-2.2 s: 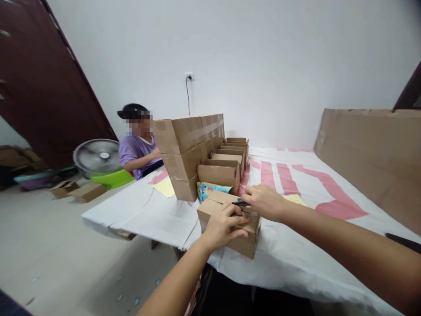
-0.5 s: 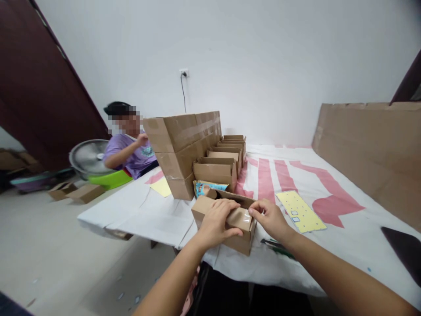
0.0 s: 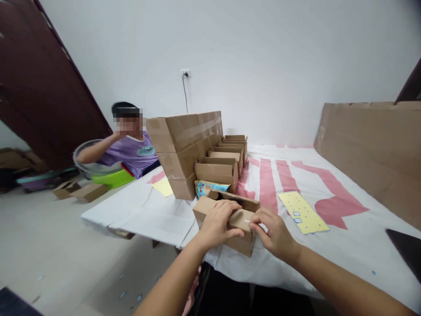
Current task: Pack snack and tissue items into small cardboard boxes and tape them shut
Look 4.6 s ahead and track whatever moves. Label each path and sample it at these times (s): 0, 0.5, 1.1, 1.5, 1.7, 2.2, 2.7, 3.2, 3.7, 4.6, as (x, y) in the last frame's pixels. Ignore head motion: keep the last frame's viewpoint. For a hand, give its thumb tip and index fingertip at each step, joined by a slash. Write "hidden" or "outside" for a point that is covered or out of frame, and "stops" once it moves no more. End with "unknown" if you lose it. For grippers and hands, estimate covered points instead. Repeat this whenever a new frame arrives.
small cardboard box: (226, 223) (227, 221) (230, 218) (229, 218) (229, 218) (228, 214) (228, 219) (233, 234) (230, 223) (232, 223)
left hand: (247, 238)/(242, 209) (247, 233)/(243, 203) (237, 229)/(236, 226) (225, 228)/(230, 225) (229, 224)/(236, 215) (230, 225)/(229, 211) (240, 241)/(228, 228) (243, 253)/(232, 245) (207, 239)/(203, 221) (221, 218)/(220, 217)
right hand: (253, 223)/(252, 229) (291, 271)/(287, 277) (256, 214)/(253, 215) (260, 211)/(258, 210) (254, 208)/(252, 210) (283, 242)/(281, 247) (306, 275)/(299, 278) (261, 253)/(252, 234) (268, 232)/(266, 222) (272, 232)/(264, 221)

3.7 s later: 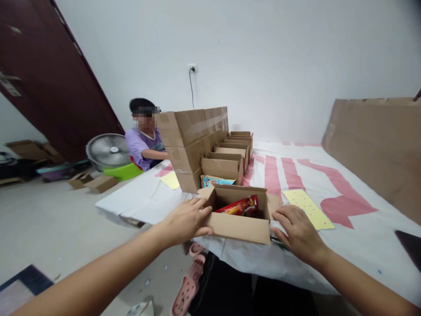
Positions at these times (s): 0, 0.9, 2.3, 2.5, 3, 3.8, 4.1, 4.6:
small cardboard box: (237, 216) (239, 216) (222, 199) (222, 199) (222, 199) (222, 199) (222, 199) (218, 187)
red snack packet: (238, 207) (243, 205) (240, 155) (241, 156) (257, 151) (234, 226) (222, 221) (224, 216)
left hand: (214, 230)/(210, 213) (227, 211)/(226, 210) (234, 157)/(231, 151) (234, 160)/(232, 153) (223, 150)/(221, 145) (203, 229)/(207, 216) (212, 238)/(216, 218) (212, 222)/(213, 206)
right hand: (274, 226)/(271, 216) (277, 227)/(270, 216) (245, 159)/(246, 158) (244, 161)/(246, 161) (263, 157)/(261, 157) (247, 230)/(243, 221) (226, 237)/(230, 217) (235, 239)/(240, 220)

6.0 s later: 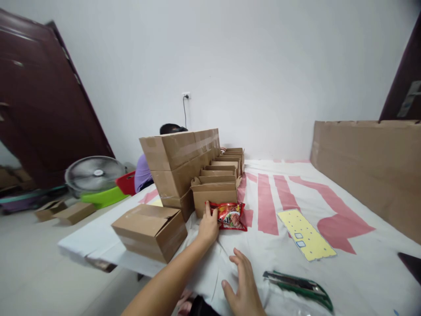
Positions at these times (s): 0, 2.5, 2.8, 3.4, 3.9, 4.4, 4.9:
green utility knife: (298, 287) (298, 287) (298, 287) (298, 287) (298, 287) (298, 287) (288, 283)
red snack packet: (228, 216) (212, 209) stops
small cardboard box: (151, 231) (195, 247) (201, 249) (227, 260) (228, 260) (230, 264) (229, 271)
left hand: (217, 222)/(217, 210) (186, 224)/(187, 215) (195, 227)/(192, 217) (223, 235)/(217, 223) (223, 236)/(218, 224) (225, 235)/(220, 222) (220, 239)/(220, 223)
right hand: (230, 280)/(231, 259) (212, 310)/(220, 275) outside outside unknown

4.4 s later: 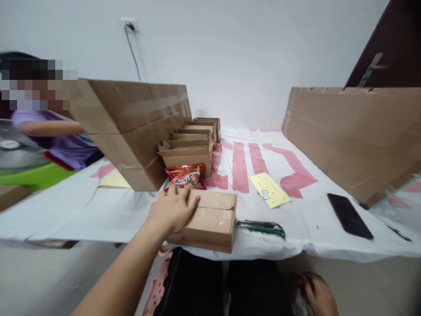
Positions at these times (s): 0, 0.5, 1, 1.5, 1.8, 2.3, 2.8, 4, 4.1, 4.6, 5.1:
green utility knife: (262, 228) (251, 225) (254, 185) (198, 186) (227, 195) (270, 212) (273, 224) stops
small cardboard box: (203, 219) (202, 225) (200, 229) (199, 233) (198, 230) (201, 220) (196, 221) (190, 226) (191, 226) (186, 224) (198, 216)
left hand: (197, 197)/(192, 187) (191, 201)/(192, 188) (167, 211)/(179, 192) (165, 212)/(179, 189) (167, 213)/(179, 192) (170, 214)/(178, 195) (164, 213)/(175, 197) stops

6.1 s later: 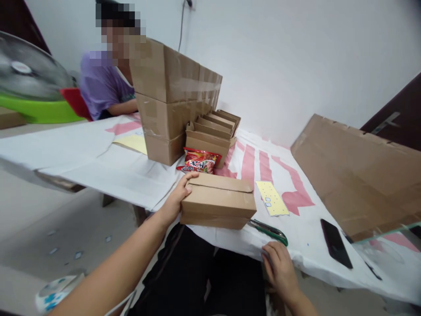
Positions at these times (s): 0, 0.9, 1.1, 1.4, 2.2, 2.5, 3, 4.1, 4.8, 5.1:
small cardboard box: (218, 201) (217, 200) (218, 200) (217, 200) (223, 203) (218, 202) (219, 208) (228, 210) (204, 176) (205, 175)
green and white tissue pack: hidden hidden hidden hidden hidden hidden (212, 212) hidden (234, 159) (223, 130)
left hand: (191, 187)/(197, 175) (191, 187)/(198, 175) (193, 187)/(198, 172) (193, 184)/(192, 169) (195, 213)/(201, 218) (195, 232)/(211, 212) (189, 227)/(200, 212) (198, 224)/(199, 221) (183, 186)/(190, 174) (225, 137)/(220, 120)
right hand: (267, 253)/(263, 248) (266, 261)/(265, 245) (270, 251)/(268, 246) (268, 240)/(265, 240) (277, 208)/(270, 204) (231, 210)/(229, 206) (248, 213)/(247, 202) unknown

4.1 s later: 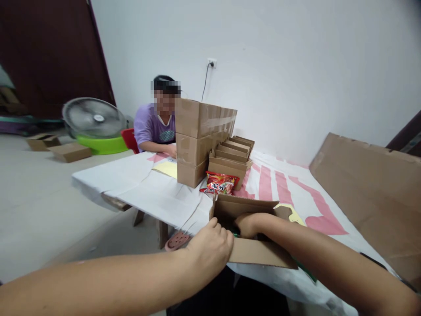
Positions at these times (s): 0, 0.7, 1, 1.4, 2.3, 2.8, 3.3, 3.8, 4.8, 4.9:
small cardboard box: (250, 232) (227, 198) (229, 197) (229, 197) (229, 197) (222, 192) (217, 191) stops
green and white tissue pack: hidden (253, 183) (242, 158) (235, 155) (228, 232) (227, 230) (227, 230) (225, 230) (219, 222) (219, 223)
left hand: (224, 244)/(224, 241) (209, 207)/(215, 196) (245, 165)/(240, 150) (239, 160)/(232, 147) (222, 239)/(224, 221) (205, 198)/(197, 190) stops

